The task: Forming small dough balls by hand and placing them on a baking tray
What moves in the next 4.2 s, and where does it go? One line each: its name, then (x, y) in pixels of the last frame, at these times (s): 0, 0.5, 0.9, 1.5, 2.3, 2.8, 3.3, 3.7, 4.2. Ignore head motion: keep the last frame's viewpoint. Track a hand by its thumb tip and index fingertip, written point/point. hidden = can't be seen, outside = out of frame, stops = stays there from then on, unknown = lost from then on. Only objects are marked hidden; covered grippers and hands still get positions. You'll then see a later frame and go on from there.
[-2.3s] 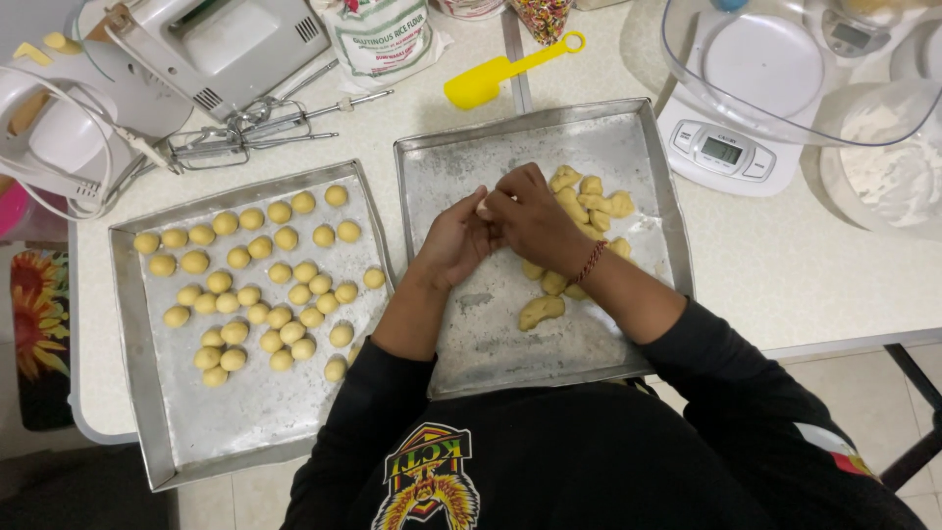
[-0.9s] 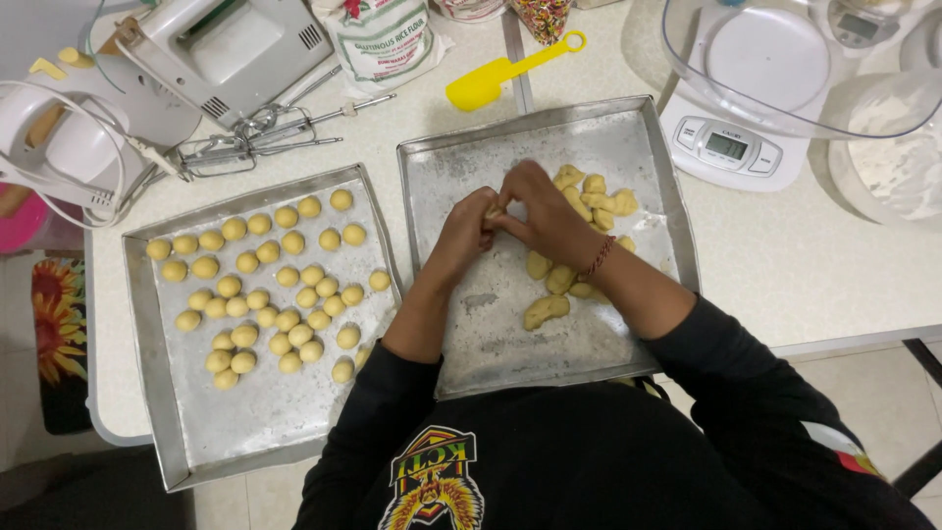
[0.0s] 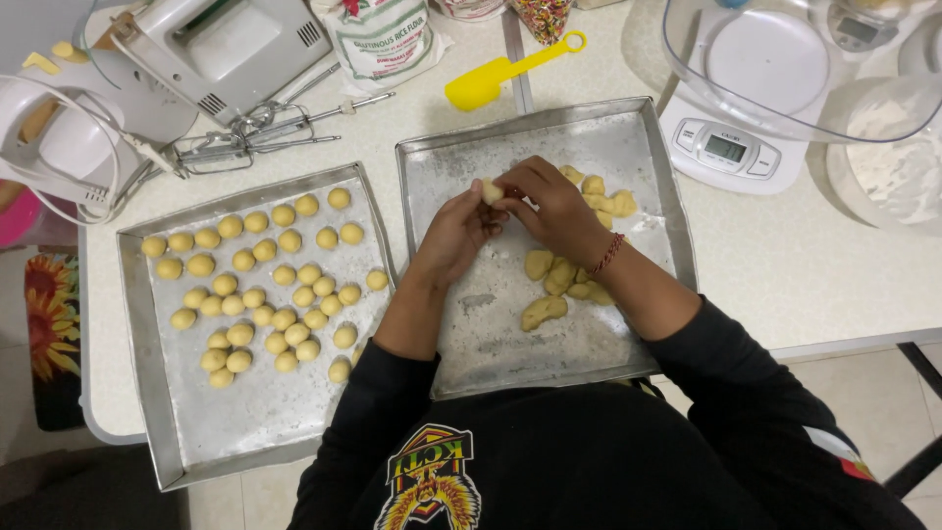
left hand: (476, 181)/(501, 195) (500, 200)/(514, 195) (499, 187)/(518, 205) (489, 187)/(501, 205) (468, 172)/(501, 199) (485, 174)/(501, 213) (468, 168)/(477, 212) (479, 177)/(507, 167) (485, 182)/(504, 170)
right hand: (495, 198)/(497, 183) (497, 218)/(495, 195) (504, 191)/(508, 193) (490, 203)/(493, 198) (494, 196)/(494, 171) (483, 211)/(490, 206) (538, 159)/(540, 168) (522, 164)/(528, 181) (497, 197)/(523, 206)

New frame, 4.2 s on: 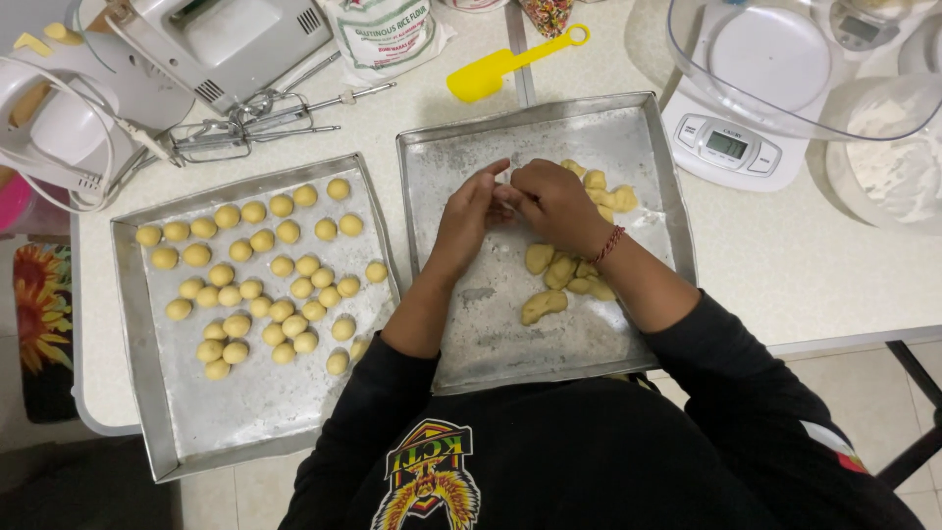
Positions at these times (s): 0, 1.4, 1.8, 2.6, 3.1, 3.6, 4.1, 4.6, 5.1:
left hand: (487, 175)/(506, 164) (510, 188)/(508, 171) (507, 189)/(505, 169) (513, 196)/(507, 168) (508, 194)/(500, 166) (500, 181)/(503, 166) (516, 194)/(519, 173) (517, 198)/(510, 168) (507, 182)/(508, 170)
right hand: (499, 191)/(524, 200) (509, 170)/(528, 196) (530, 156)/(533, 192) (507, 173)/(521, 196) (535, 149)/(538, 181) (519, 160)/(526, 182) (508, 172)/(523, 190) (506, 172)/(522, 192) (516, 167)/(525, 187)

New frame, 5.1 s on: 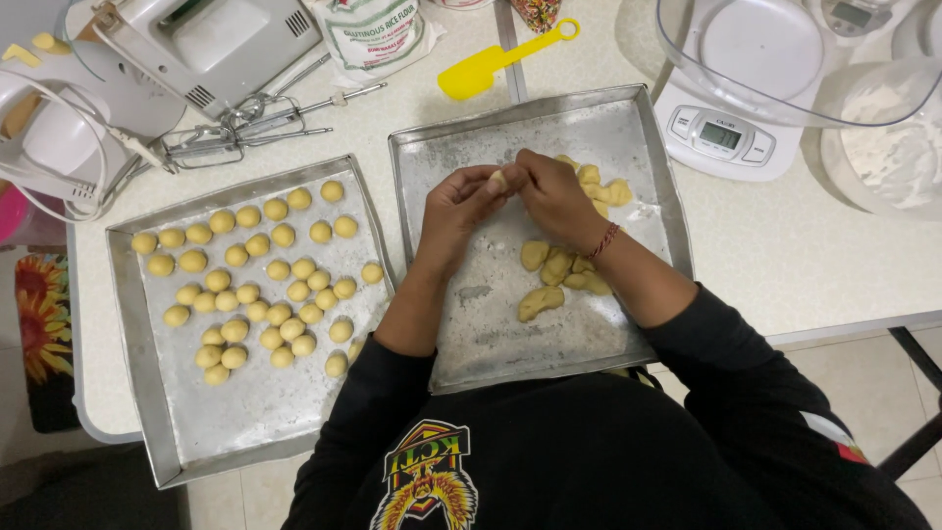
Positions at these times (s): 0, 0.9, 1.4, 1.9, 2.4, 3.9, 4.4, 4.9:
left hand: (499, 180)/(500, 167) (502, 184)/(505, 163) (479, 172)/(498, 167) (492, 188)/(484, 163) (476, 173)/(505, 193) (471, 176)/(509, 168) (489, 176)/(495, 166) (501, 182)/(502, 166)
right hand: (509, 164)/(519, 184) (498, 168)/(513, 192) (491, 185)/(492, 178) (485, 204)/(492, 196) (493, 183)/(488, 177) (494, 179)/(520, 188) (520, 153)/(524, 180) (518, 159)/(522, 185)

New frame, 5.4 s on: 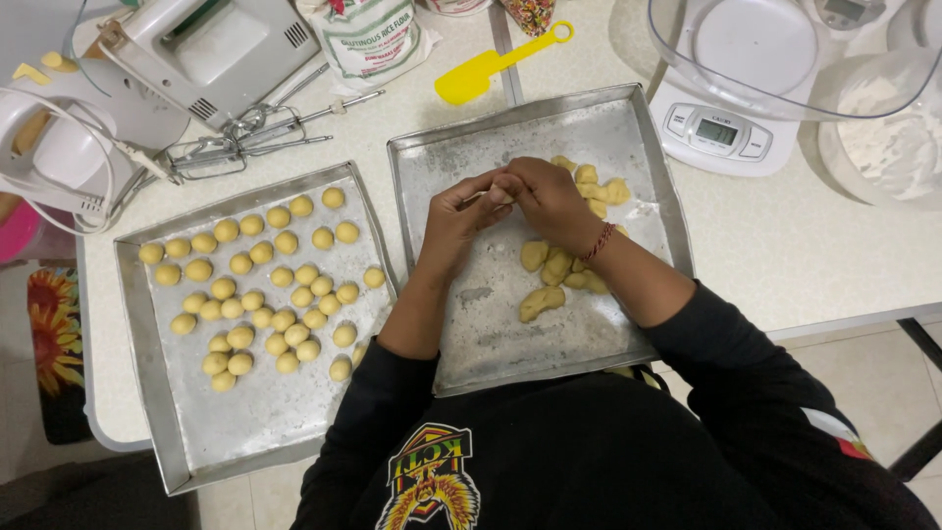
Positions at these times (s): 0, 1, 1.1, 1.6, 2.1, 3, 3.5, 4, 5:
small yellow dough ball: (498, 183) (495, 184) (495, 182) (496, 186) (498, 187) (472, 208) (457, 220) hidden hidden
left hand: (506, 190)/(505, 170) (506, 195)/(496, 172) (504, 194)/(496, 174) (495, 185)/(503, 163) (501, 189)/(507, 171) (475, 173)/(492, 176) (422, 161)/(492, 157) (508, 180)/(518, 177) (458, 174)/(532, 148)
right hand: (495, 170)/(506, 189) (499, 167)/(514, 190) (500, 168)/(515, 191) (503, 162)/(519, 180) (514, 152)/(518, 177) (474, 210)/(485, 181) (459, 221)/(457, 195) (515, 167)/(497, 104) (502, 181)/(483, 82)

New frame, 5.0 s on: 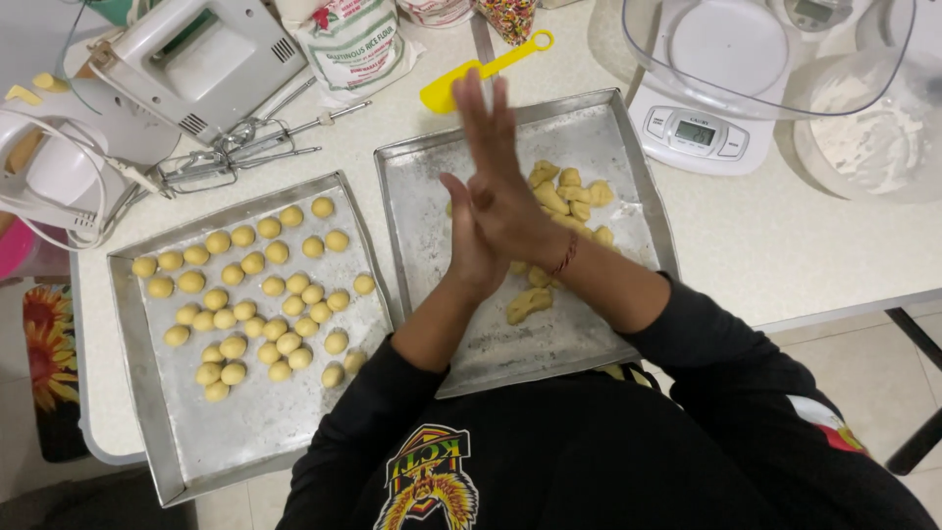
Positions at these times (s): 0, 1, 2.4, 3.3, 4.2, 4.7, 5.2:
left hand: (441, 179)/(513, 151) (439, 191)/(509, 162) (348, 181)/(436, 201) (401, 196)/(465, 153) (423, 200)/(513, 164) (400, 201)/(466, 188) (383, 195)/(463, 158)
right hand: (480, 183)/(459, 89) (444, 178)/(455, 96) (445, 234)/(418, 143) (405, 335)/(359, 238) (437, 257)/(404, 164) (477, 195)/(445, 147) (452, 240)/(451, 216)

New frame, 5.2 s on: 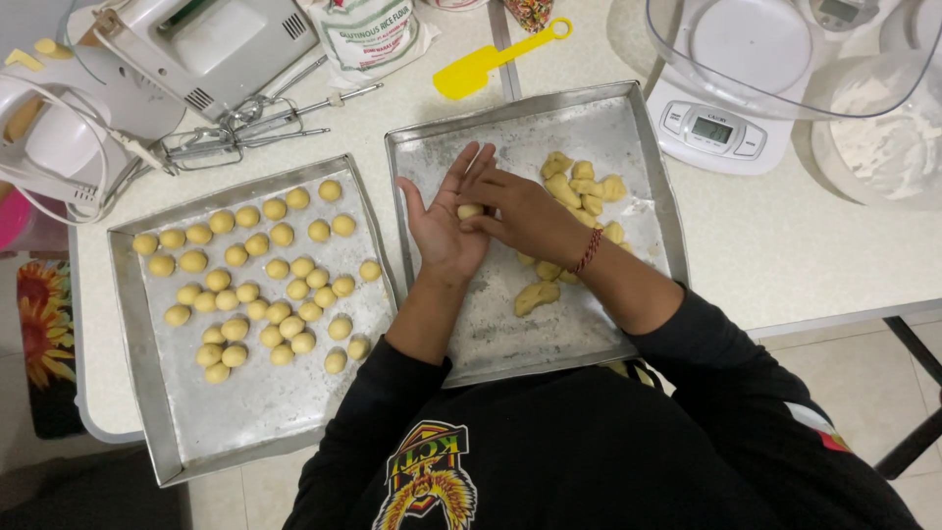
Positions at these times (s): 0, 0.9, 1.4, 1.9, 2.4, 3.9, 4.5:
small yellow dough ball: (469, 213) (386, 187) (258, 361) (292, 395) stops
irregular yellow dough piece: hidden (470, 198) (478, 210) (571, 136) (551, 158) (502, 167) (520, 162)
left hand: (393, 179)/(475, 144) (398, 193)/(371, 170) (278, 363)/(253, 368) (409, 265)/(384, 246) (518, 206)/(515, 201) (475, 179)/(492, 179) (482, 185)/(486, 190)
right hand: (462, 228)/(461, 203) (487, 193)/(479, 169) (485, 221)/(473, 204) (573, 129)/(560, 125) (550, 171)/(550, 149) (501, 171)/(490, 153) (495, 160)/(506, 159)

